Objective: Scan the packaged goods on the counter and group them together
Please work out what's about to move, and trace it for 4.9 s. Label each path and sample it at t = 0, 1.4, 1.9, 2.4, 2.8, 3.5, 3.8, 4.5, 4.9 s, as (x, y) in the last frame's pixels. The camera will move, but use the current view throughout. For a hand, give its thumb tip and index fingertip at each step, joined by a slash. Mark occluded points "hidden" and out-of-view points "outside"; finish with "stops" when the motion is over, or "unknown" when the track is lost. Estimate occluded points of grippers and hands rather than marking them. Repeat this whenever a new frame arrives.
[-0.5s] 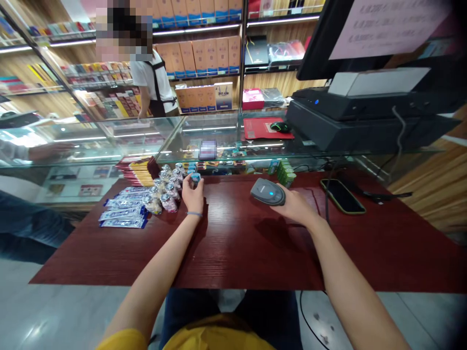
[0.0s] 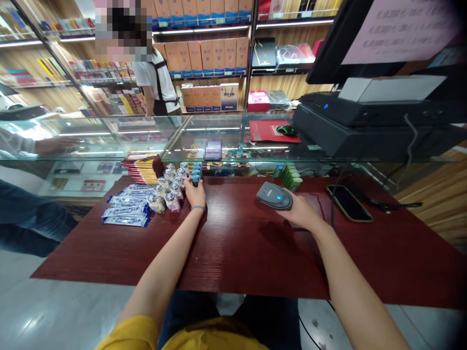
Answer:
gray barcode scanner: (275, 196) (334, 178) (337, 178) (334, 177) (330, 177) (299, 193) (294, 194) (280, 188) (267, 194)
blue gum pack: (278, 170) hidden (281, 169) (280, 170) (271, 177) (266, 178) (264, 178) (215, 183) (193, 188)
left hand: (201, 181)/(193, 177) (275, 175)/(274, 163) (278, 175)/(280, 165) (279, 174)/(278, 168) (270, 176)/(266, 168) (266, 176)/(265, 167) (262, 177)/(262, 168) (221, 186)/(211, 178) (198, 190)/(191, 183)
right hand: (276, 209)/(273, 194) (324, 186)/(323, 183) (325, 186)/(326, 179) (324, 185)/(325, 180) (321, 188)/(325, 179) (303, 206)/(301, 196) (298, 207)/(294, 194) (278, 200)/(279, 185) (267, 207)/(267, 192)

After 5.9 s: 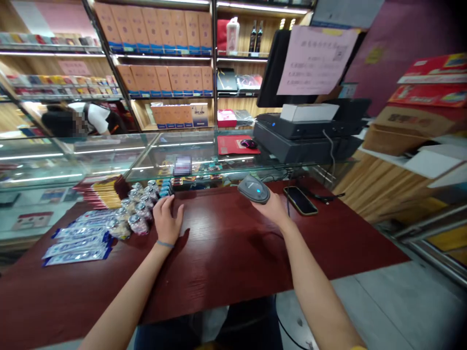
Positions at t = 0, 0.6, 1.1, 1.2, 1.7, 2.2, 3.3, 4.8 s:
gray barcode scanner: (254, 190) (289, 182) (296, 181) (294, 182) (286, 183) (249, 200) (247, 197) (243, 206)
green gum pack: (258, 189) (258, 189) (258, 190) (258, 190) (242, 191) (219, 193) (216, 193) (180, 184)
left hand: (182, 205)/(173, 195) (249, 193)/(248, 181) (259, 194)/(259, 184) (258, 194)/(260, 185) (242, 190)/(238, 182) (219, 191)/(218, 184) (217, 190)/(213, 182) (186, 187)/(176, 180)
right hand: (252, 201)/(252, 189) (282, 191)/(284, 188) (289, 191)/(292, 190) (289, 191)/(292, 189) (279, 192)/(282, 189) (252, 212)/(248, 198) (249, 209)/(248, 195) (243, 216)/(240, 202)

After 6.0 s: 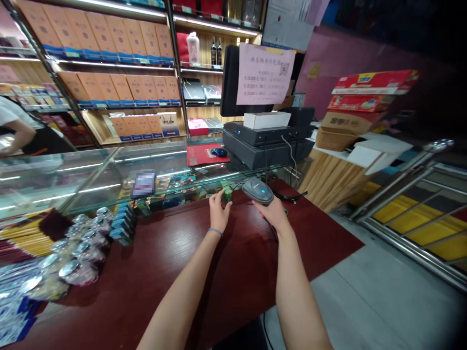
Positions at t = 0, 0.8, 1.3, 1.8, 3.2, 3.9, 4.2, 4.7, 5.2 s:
gray barcode scanner: (258, 191) (258, 191) (228, 206) (192, 247) (203, 232) (204, 232) (205, 229) (213, 214) hidden
green gum pack: (228, 195) (225, 199) (173, 220) (153, 228) (142, 213) stops
left hand: (229, 203)/(224, 190) (226, 203)/(224, 196) (170, 217)/(169, 206) (150, 225)/(152, 213) (149, 215)/(139, 211) (149, 210)/(139, 206) (151, 210)/(136, 205) (156, 214)/(142, 205) (213, 198)/(208, 188)
right hand: (253, 201)/(257, 200) (253, 201)/(255, 198) (224, 218)/(225, 206) (200, 256)/(191, 242) (208, 241)/(202, 230) (207, 242)/(204, 230) (209, 240)/(205, 228) (214, 225)/(213, 211) unknown

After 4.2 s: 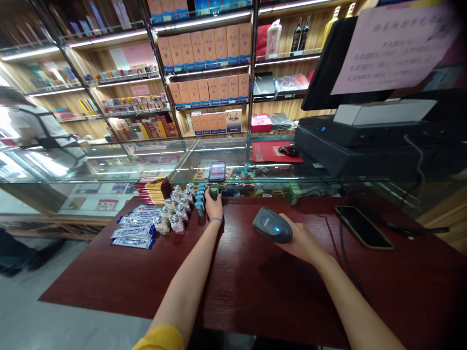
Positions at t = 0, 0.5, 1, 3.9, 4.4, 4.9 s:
gray barcode scanner: (272, 226) (283, 214) hidden hidden (266, 231) (276, 223)
green gum pack: (295, 195) (295, 195) (295, 195) (215, 202) (214, 196) (213, 197)
left hand: (221, 194)/(211, 187) (227, 199)/(218, 188) (282, 198)/(277, 186) (218, 204)/(213, 195) (217, 200)/(212, 193) (218, 200)/(209, 189)
right hand: (276, 238)/(273, 226) (283, 226)/(282, 210) unknown

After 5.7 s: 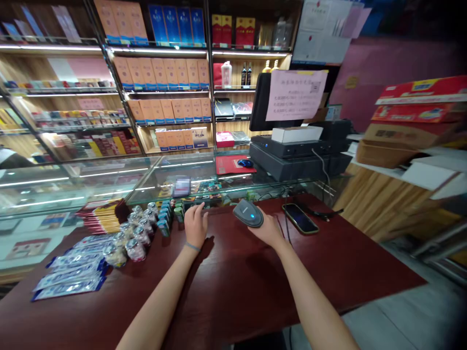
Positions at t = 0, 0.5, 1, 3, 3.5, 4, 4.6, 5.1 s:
gray barcode scanner: (248, 214) (278, 200) (285, 199) hidden hidden (230, 232) (232, 231) (234, 231)
green gum pack: (251, 199) (251, 199) (252, 199) (188, 226) (188, 226) (178, 222) (177, 220) (178, 217)
left hand: (206, 213)/(203, 203) (251, 205)/(248, 191) (253, 203)/(255, 196) (186, 224)/(186, 214) (188, 225)/(186, 215) (185, 223)/(179, 217) (182, 221)/(172, 214) (183, 219)/(174, 211)
right hand: (248, 224)/(248, 211) (271, 207)/(273, 203) (276, 205)/(279, 203) unknown

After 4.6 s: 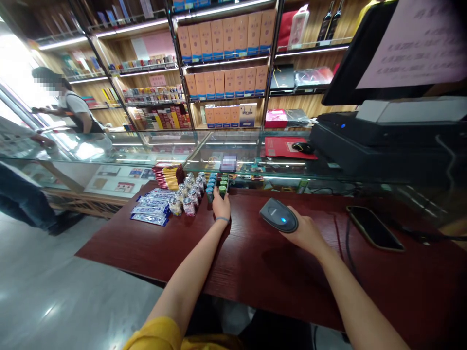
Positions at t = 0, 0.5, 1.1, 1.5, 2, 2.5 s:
gray barcode scanner: (279, 216) (280, 217) (284, 211) (317, 200) (359, 198) (360, 199)
left hand: (226, 194)/(218, 186) (227, 192)/(220, 183) (232, 191)/(223, 180) (268, 194)/(262, 182) (304, 191)/(300, 179) (307, 193)/(306, 182)
right hand: (280, 225)/(280, 215) (282, 227)/(281, 215) (283, 221)/(285, 209) (310, 209)/(317, 195) (342, 205)/(350, 198) (344, 204)/(353, 196)

